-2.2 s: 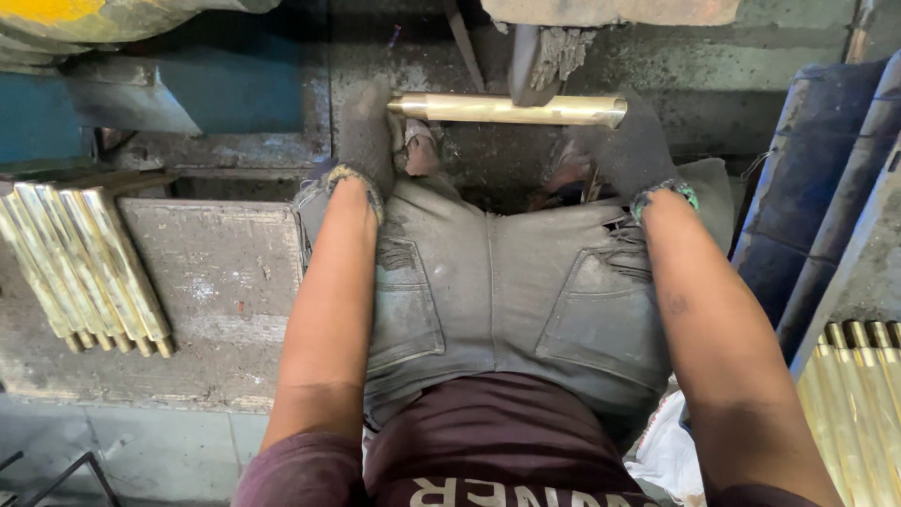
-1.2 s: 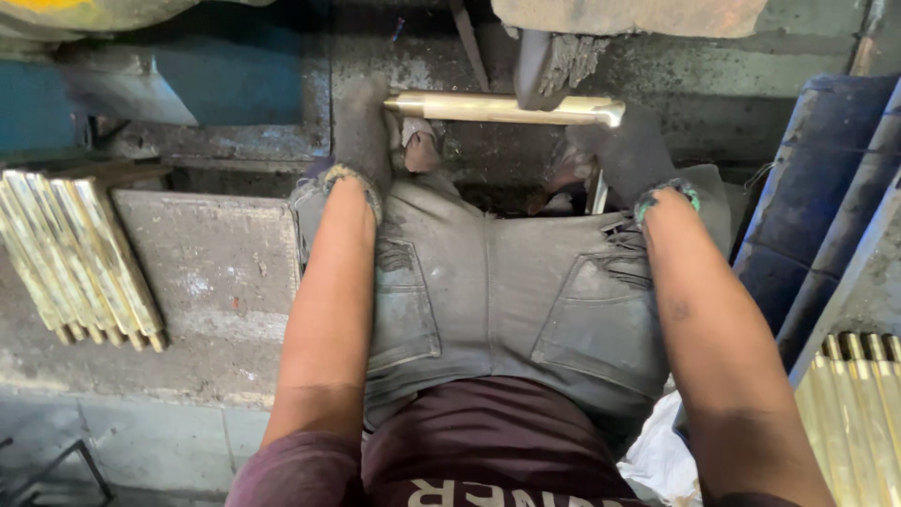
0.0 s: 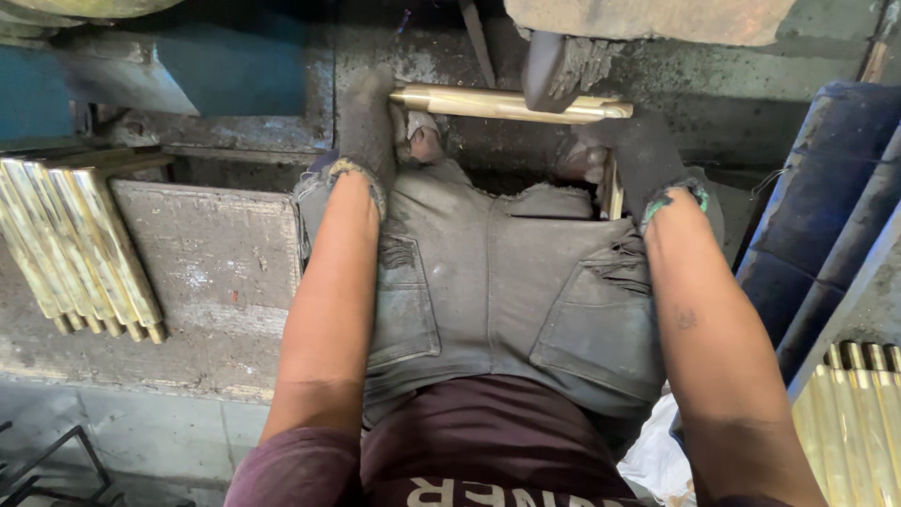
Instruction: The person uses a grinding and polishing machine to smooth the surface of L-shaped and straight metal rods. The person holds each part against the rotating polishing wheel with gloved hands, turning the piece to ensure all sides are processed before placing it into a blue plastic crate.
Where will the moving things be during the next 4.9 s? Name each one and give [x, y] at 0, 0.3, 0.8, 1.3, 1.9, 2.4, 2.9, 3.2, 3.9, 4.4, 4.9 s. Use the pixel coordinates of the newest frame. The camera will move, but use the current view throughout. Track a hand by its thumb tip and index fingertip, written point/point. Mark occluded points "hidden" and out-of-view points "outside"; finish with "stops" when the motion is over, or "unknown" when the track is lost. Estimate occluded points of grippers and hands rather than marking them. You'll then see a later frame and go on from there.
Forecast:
L-shaped brass rod: [512, 106] [544, 105] [609, 114] [635, 194] [533, 187] [583, 151] [599, 125] [603, 122] [604, 137] [602, 193] [614, 125]
reddish-brown polishing compound bar: outside outside outside outside outside outside [550, 144] [573, 150] outside outside outside
left hand: [387, 70]/[393, 84] [417, 63]/[425, 81] [484, 62]/[493, 83] [452, 128]/[468, 130] [406, 149]/[417, 155] [478, 104]/[482, 123] [504, 87]/[503, 109] [505, 87]/[502, 110] [499, 103]/[496, 130] [441, 145]/[453, 149] [498, 80]/[506, 103]
right hand: [591, 128]/[588, 120] [619, 128]/[614, 132] [686, 141]/[684, 130] [711, 214]/[754, 201] outside [831, 159]/[878, 142] [532, 178]/[554, 154] [543, 170]/[585, 136] outside [680, 228]/[722, 171] [672, 155]/[690, 131]

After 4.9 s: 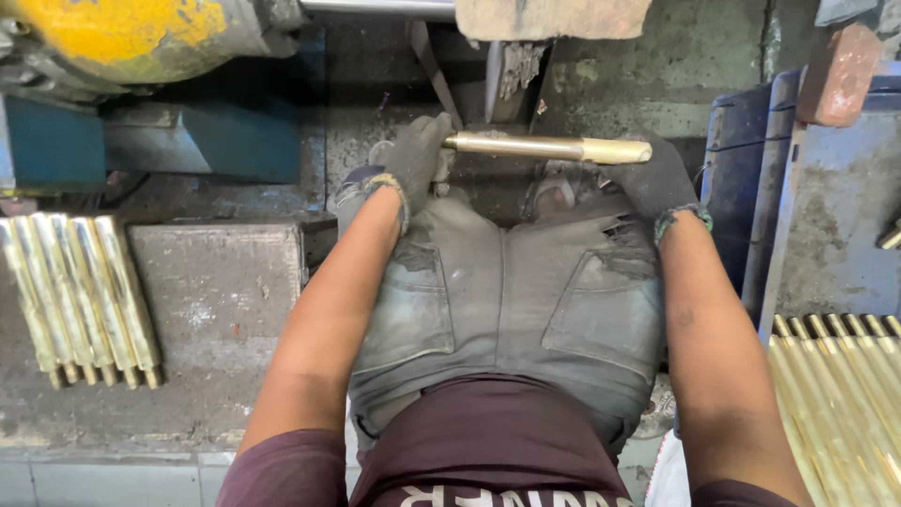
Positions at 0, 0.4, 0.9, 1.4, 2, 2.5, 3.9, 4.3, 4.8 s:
L-shaped brass rod: [546, 146] [548, 139] [576, 170] [592, 162] [605, 166] [600, 157] [566, 137] [554, 127] [556, 143]
left hand: [446, 115]/[455, 135] [444, 106]/[459, 130] [445, 113]/[483, 135] [483, 103]/[497, 137] [485, 103]/[502, 134] [481, 106]/[499, 132] [454, 99]/[466, 122] [446, 96]/[458, 121] [434, 101]/[451, 125]
right hand: [599, 170]/[609, 150] [600, 164]/[609, 149] [664, 186]/[672, 171] [681, 194]/[679, 162] [654, 206]/[684, 201] [670, 174]/[663, 181] [624, 159]/[640, 148] [619, 146]/[612, 143] [625, 142]/[635, 134]

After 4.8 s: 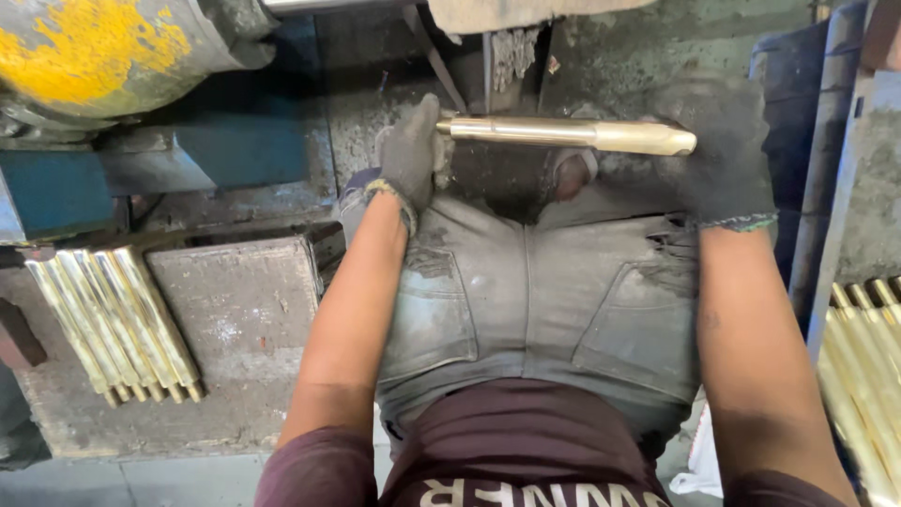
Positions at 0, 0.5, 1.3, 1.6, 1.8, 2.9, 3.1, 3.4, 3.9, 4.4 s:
L-shaped brass rod: [566, 132] [557, 116] [546, 125] [537, 120] [535, 121] [528, 123] [521, 124] [523, 126] [515, 120] [503, 127]
left hand: [430, 99]/[452, 122] [436, 96]/[450, 117] [409, 96]/[430, 118] [414, 95]/[429, 116] [416, 100]/[427, 113] [401, 101]/[418, 119] [403, 101]/[416, 115] [406, 101]/[418, 119] [400, 104]/[412, 117] [385, 106]/[398, 120]
right hand: [645, 124]/[656, 114] [619, 129]/[635, 112] [617, 132]/[627, 115] [616, 105]/[627, 96] [600, 126]/[619, 113] [604, 111]/[610, 97] [593, 118]/[606, 105] [583, 143]/[599, 126] [585, 135]/[574, 128] [573, 119]/[585, 108]

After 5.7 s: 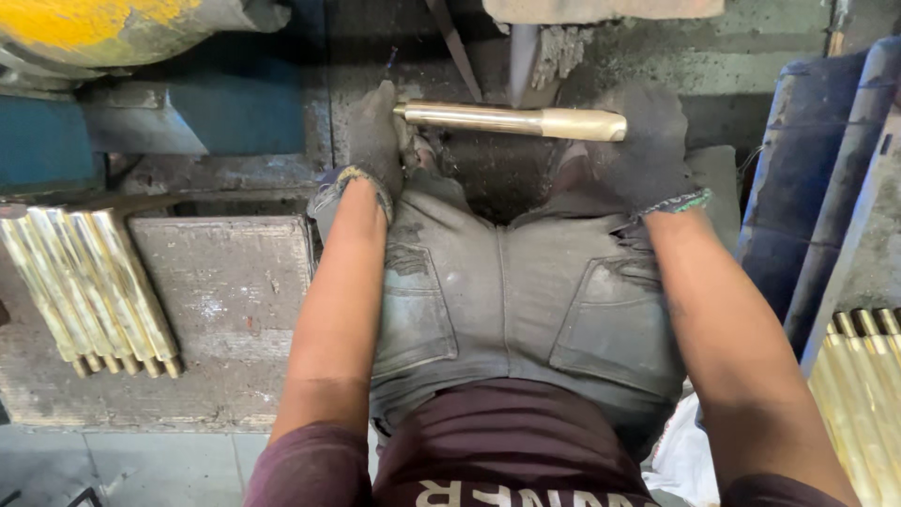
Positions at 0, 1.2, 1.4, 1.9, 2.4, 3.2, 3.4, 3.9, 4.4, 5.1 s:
L-shaped brass rod: [511, 120] [510, 114] [530, 209] [627, 273] [621, 285] [622, 274] [626, 270] [619, 274] [587, 201] [577, 115]
left hand: [385, 85]/[403, 100] [350, 58]/[384, 69] [355, 48]/[410, 47] [650, 24]/[674, 13] [709, 38]/[739, 67] [708, 38]/[750, 45] [708, 38]/[742, 41] [657, 42]/[703, 55] [507, 85]/[550, 113] [501, 73]/[531, 94]
right hand: [582, 124]/[602, 112] [601, 154]/[612, 142] [577, 292]/[620, 282] [550, 388]/[597, 392] [538, 377]/[576, 363] [540, 372]/[581, 348] [539, 370]/[588, 344] [540, 383]/[582, 353] [589, 286]/[628, 273] [549, 162]/[547, 144]

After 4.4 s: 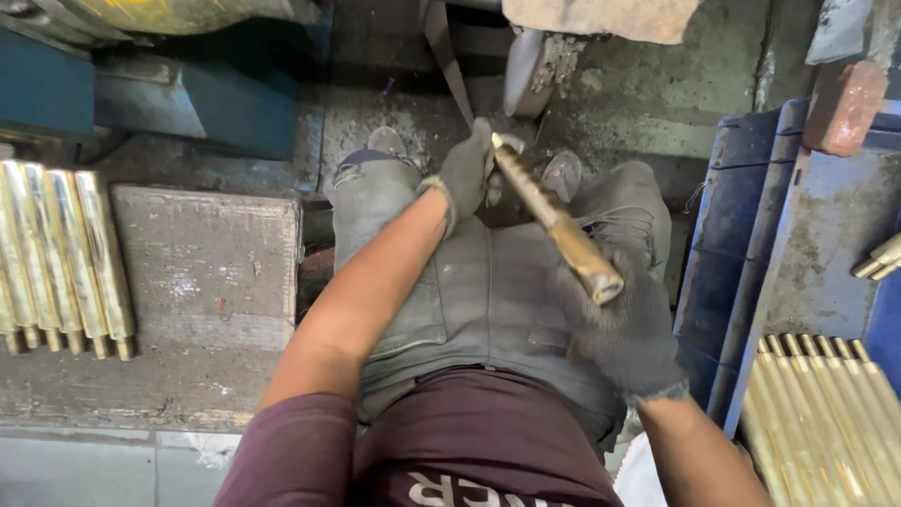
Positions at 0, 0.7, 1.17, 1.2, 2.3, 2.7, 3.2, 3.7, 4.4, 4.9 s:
L-shaped brass rod: [552, 215] [542, 149] [561, 262] [571, 271] [614, 304] [614, 310] [618, 314] [606, 302] [600, 262] [502, 155]
reddish-brown polishing compound bar: [846, 108] [846, 108] [846, 108] [846, 108] [846, 108] [846, 108] [846, 108] [846, 108] [846, 108] [808, 96]
left hand: [484, 118]/[519, 146] [474, 116]/[498, 137] [524, 78]/[563, 80] [549, 84]/[591, 86] [665, 122]/[696, 120] [669, 127]/[697, 129] [703, 143]/[739, 152] [677, 126]/[710, 140] [517, 134]/[512, 134] [414, 138]/[416, 151]
right hand: [558, 278]/[590, 270] [527, 168]/[525, 154] [525, 400]/[561, 366] [519, 408]/[550, 370] [512, 425]/[544, 405] [510, 434]/[541, 409] [500, 416]/[534, 391] [500, 416]/[534, 385] [637, 322]/[674, 308] [762, 103]/[856, 90]

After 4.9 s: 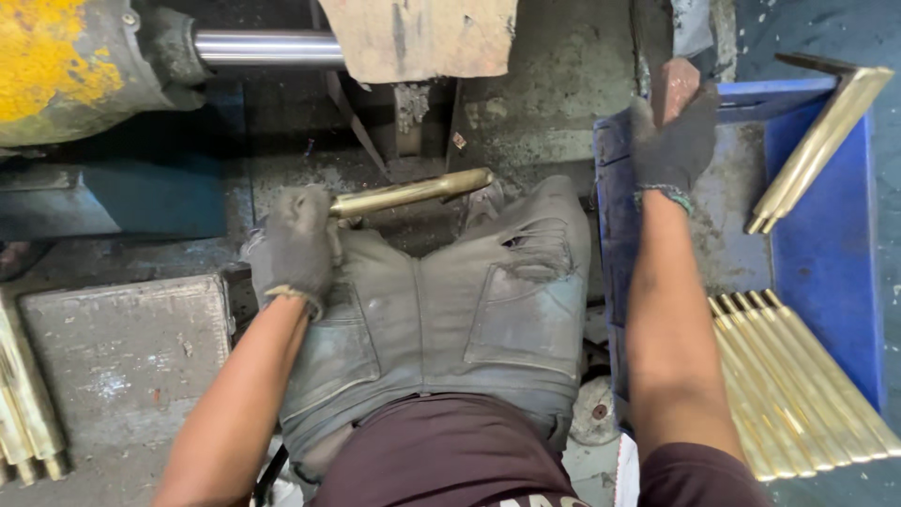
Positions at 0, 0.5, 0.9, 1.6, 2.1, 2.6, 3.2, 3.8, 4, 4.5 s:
L-shaped brass rod: [411, 193] [448, 176] [448, 172] [442, 179] [434, 184] [457, 192] [471, 170] stops
reddish-brown polishing compound bar: [677, 89] [464, 206] [414, 185] [707, 89] [687, 104] stops
left hand: [320, 194]/[326, 205] [359, 168]/[365, 180] [368, 158]/[373, 177] [359, 162]/[359, 185] [325, 175]/[338, 185] [334, 167]/[362, 183] [372, 147]/[380, 164] [371, 144]/[380, 159] [370, 145]/[381, 161] [367, 153]/[380, 164]
right hand: [641, 101]/[715, 77] [461, 236]/[473, 184] [410, 210]/[429, 183] [664, 102]/[731, 81] [549, 189]/[591, 145] [524, 200]/[528, 179] [528, 183]/[534, 168] [525, 184]/[529, 174] [522, 183]/[524, 176] [521, 179]/[536, 167]

